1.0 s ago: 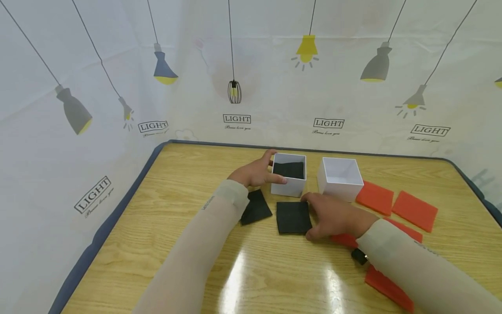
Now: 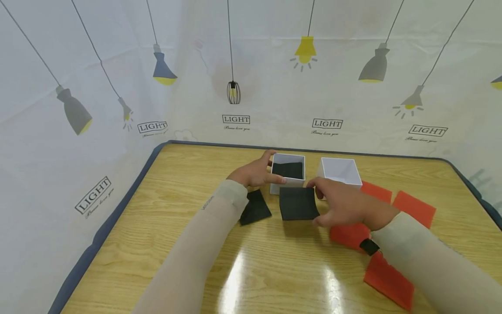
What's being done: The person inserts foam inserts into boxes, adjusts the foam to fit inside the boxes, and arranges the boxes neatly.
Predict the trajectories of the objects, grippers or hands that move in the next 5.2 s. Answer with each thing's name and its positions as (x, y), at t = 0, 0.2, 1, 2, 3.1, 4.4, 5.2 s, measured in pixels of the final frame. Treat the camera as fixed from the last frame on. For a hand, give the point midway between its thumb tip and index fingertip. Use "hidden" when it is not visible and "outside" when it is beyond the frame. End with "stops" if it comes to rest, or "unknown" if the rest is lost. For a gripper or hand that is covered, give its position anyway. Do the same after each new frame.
black square foam insert: (299, 203) (298, 200) (299, 185) (292, 167) (289, 163) stops
right hand: (309, 201) (309, 198) (309, 185) (301, 167) (297, 165) (289, 180) (288, 182)

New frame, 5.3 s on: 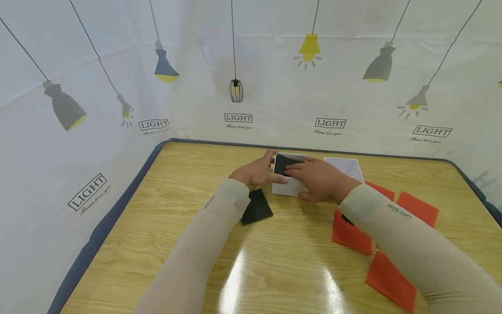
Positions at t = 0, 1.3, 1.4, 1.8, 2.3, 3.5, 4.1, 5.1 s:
right hand: (290, 181) (287, 182) (288, 182) (289, 182) (289, 185) (270, 204) (262, 205) (259, 200)

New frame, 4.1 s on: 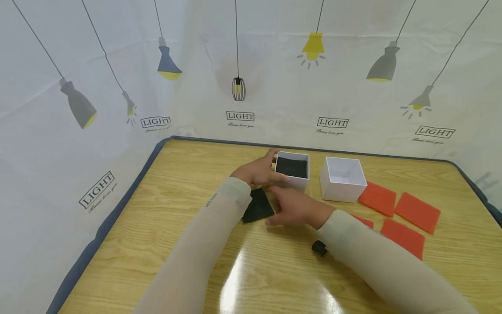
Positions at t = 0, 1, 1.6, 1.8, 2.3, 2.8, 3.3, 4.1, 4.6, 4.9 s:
black square foam insert: (258, 206) (257, 206) (256, 207) (257, 207) (267, 214) (278, 211) (291, 198) (295, 162) stops
right hand: (264, 204) (261, 199) (262, 202) (264, 202) (276, 209) (285, 206) (299, 195) (304, 164) (299, 163) (298, 165)

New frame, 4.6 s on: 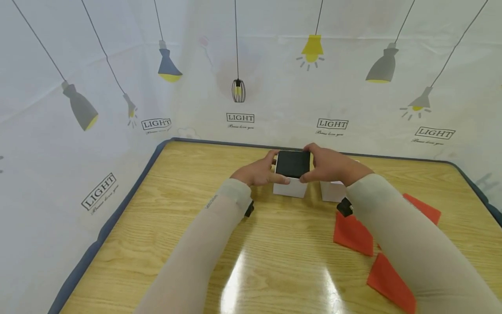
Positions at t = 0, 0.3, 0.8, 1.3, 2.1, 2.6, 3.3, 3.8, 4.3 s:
right hand: (299, 164) (298, 166) (296, 172) (299, 181) (294, 184) (292, 185) (290, 186) (295, 187) (295, 189)

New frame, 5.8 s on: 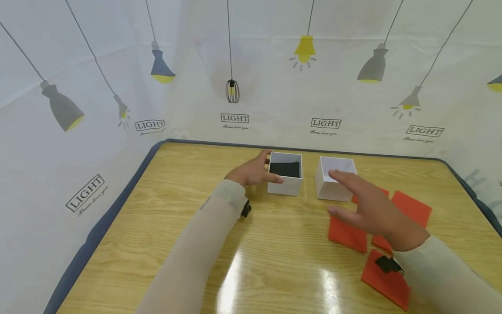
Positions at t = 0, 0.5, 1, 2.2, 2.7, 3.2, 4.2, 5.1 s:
left hand: (277, 164) (279, 160) (303, 152) (342, 169) (333, 165) stops
right hand: (326, 191) (342, 198) (360, 199) (366, 197) (365, 198) (364, 203) (384, 204) (390, 207)

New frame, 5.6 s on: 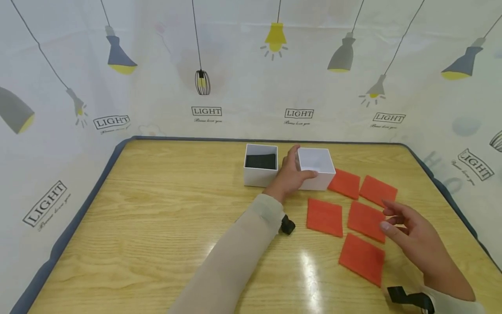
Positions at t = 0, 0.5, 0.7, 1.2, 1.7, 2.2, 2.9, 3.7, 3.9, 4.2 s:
red square foam insert: (362, 259) (362, 259) (362, 259) (362, 259) (361, 257) (363, 251) (359, 243) (360, 225) (359, 212) (354, 190)
right hand: (375, 208) (369, 237) (366, 246) (365, 256) (364, 257) (366, 249) (362, 238) (362, 220) (361, 207) (358, 190)

